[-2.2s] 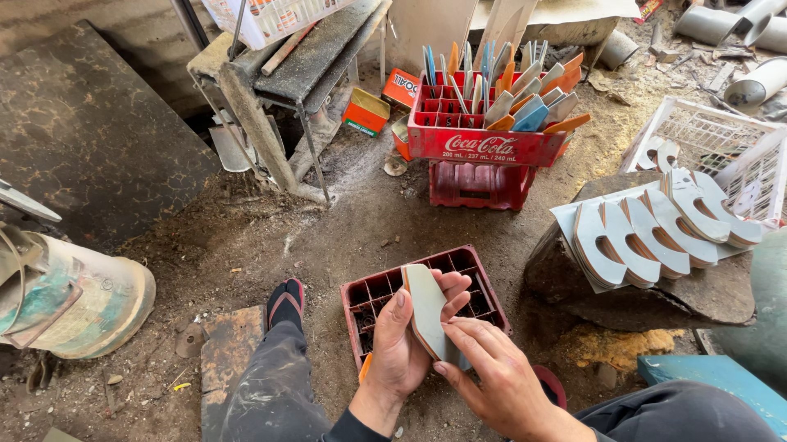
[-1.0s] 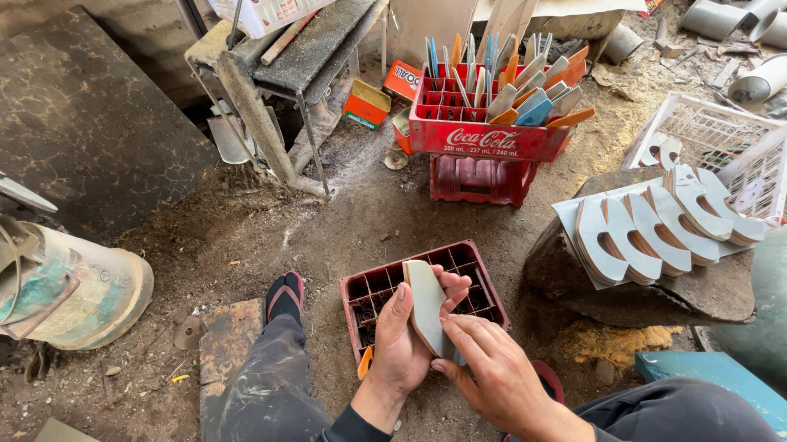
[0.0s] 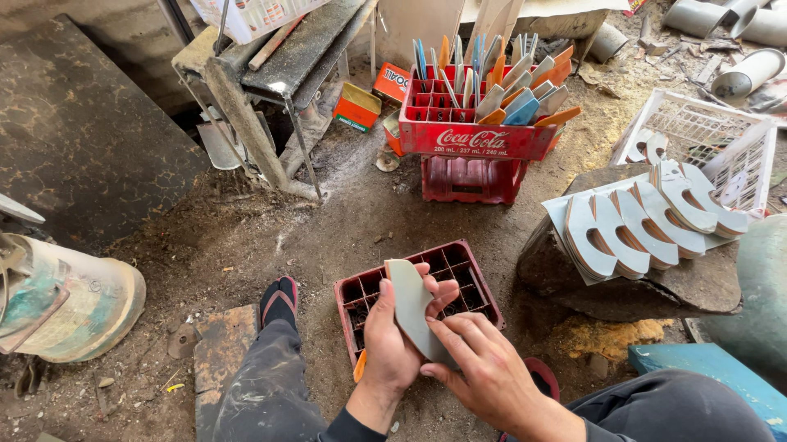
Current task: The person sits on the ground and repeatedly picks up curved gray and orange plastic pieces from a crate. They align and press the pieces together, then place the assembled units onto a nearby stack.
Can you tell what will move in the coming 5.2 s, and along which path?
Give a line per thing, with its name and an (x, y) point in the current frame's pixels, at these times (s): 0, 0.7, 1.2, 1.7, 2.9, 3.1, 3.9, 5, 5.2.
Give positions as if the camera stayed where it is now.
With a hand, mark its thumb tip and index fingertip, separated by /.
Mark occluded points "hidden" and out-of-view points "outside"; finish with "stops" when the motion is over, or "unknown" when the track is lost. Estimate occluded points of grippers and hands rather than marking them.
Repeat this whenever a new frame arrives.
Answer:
stack of curved gray plastic pieces: (412, 311) (386, 315) (390, 318) (388, 318) (407, 332) (408, 333) (424, 326) (424, 344) (423, 345)
left hand: (380, 279)/(423, 267) (342, 270)/(384, 263) (348, 268)/(390, 266) (347, 268)/(388, 275) (393, 297)/(423, 295) (406, 300)/(427, 295) (395, 282)/(431, 296) (419, 314)/(445, 309) (421, 304)/(431, 320)
right hand: (427, 373)/(433, 319) (431, 370)/(436, 308) (434, 366)/(433, 321) (433, 362)/(429, 327) (438, 357)/(435, 352) (440, 355)/(439, 354) (425, 371)/(450, 361) (423, 386)/(447, 361) (420, 391)/(442, 361)

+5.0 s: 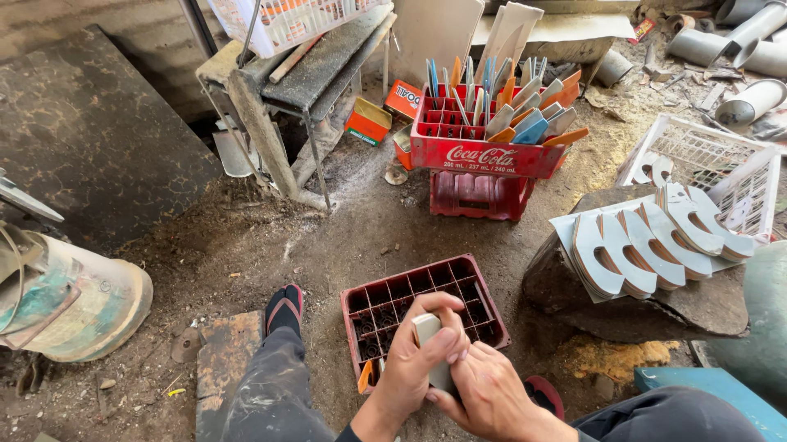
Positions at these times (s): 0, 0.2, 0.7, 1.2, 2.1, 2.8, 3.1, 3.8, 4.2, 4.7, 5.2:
stack of curved gray plastic pieces: (434, 350) (433, 350) (431, 361) (412, 364) (416, 379) (419, 359) (429, 350) (435, 351) (638, 204) (743, 200) (715, 198)
left hand: (432, 319)/(457, 315) (433, 309)/(442, 326) (414, 279)/(412, 323) (401, 270)/(394, 313) (409, 281)/(398, 320) (404, 278)/(403, 315) (418, 277)/(416, 312) (403, 268)/(410, 305) (396, 271)/(419, 278) (404, 287)/(412, 292) (406, 294)/(413, 298)
right hand: (430, 393)/(454, 369) (429, 397)/(450, 368) (440, 342)/(444, 369) (422, 390)/(420, 390) (416, 377)/(417, 408) (424, 358)/(423, 386) (436, 336)/(438, 372) (428, 371)/(456, 372) (638, 223)/(653, 220) (732, 217)/(757, 211) (711, 216)/(729, 209)

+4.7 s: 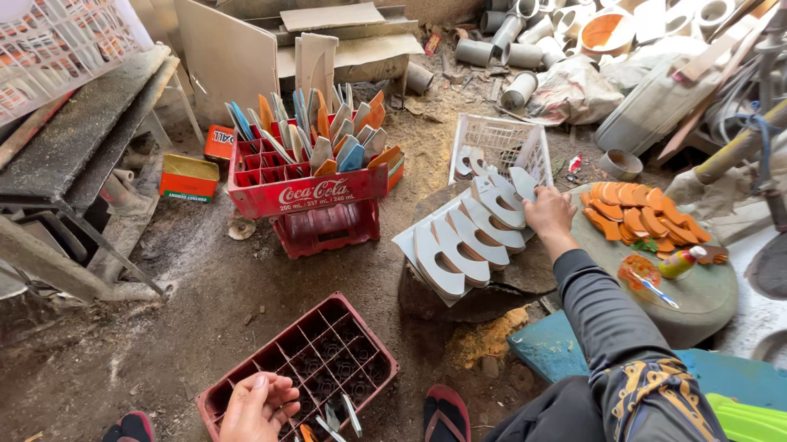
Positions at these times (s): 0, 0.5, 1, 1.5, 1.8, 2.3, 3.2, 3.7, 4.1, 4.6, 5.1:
stack of curved gray plastic pieces: (524, 187) (508, 189) (496, 204) stops
stained curved gray plastic pieces: hidden hidden hidden hidden hidden hidden (260, 430) (265, 410) (248, 409) (226, 414) (231, 415)
left hand: (259, 379)/(271, 379) (265, 385)/(275, 384) (216, 392)/(235, 389) outside outside outside (223, 399)/(255, 389) (222, 375)/(243, 359) (208, 380)/(216, 365) (187, 383)/(195, 374) (200, 378)/(209, 373)
right hand: (523, 201)/(536, 192) (511, 203)/(520, 194) (519, 167)/(530, 157) (275, 430)/(280, 418) (277, 427)/(308, 397) (293, 412)/(306, 407) (310, 381)/(287, 410) (269, 423)/(269, 430) (269, 409)/(258, 406) (264, 402)/(263, 387) (262, 387)/(269, 381)

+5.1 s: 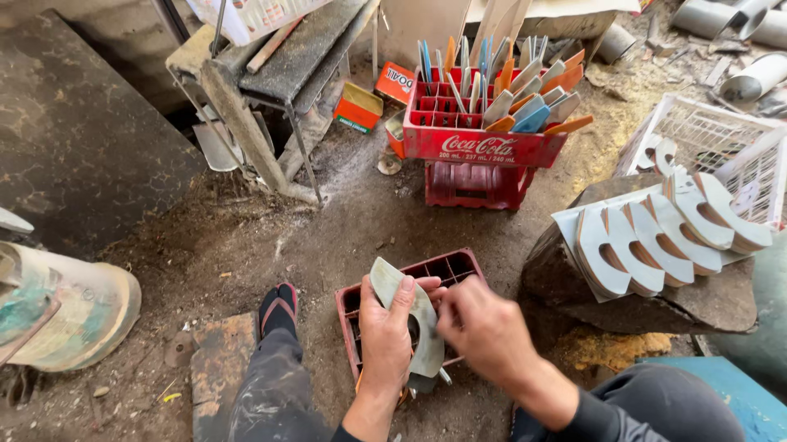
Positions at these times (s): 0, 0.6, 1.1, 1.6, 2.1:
stained curved gray plastic pieces: (419, 313) (407, 307) (416, 330) (404, 318) (401, 321)
left hand: (403, 273)/(405, 272) (381, 277)/(389, 277) (378, 275)/(407, 261) (367, 280)/(399, 284) (364, 288)/(405, 273)
right hand: (444, 301)/(452, 298) (427, 352)/(422, 329) (446, 400)/(440, 335) (433, 388)/(435, 345) (427, 367)/(435, 333)

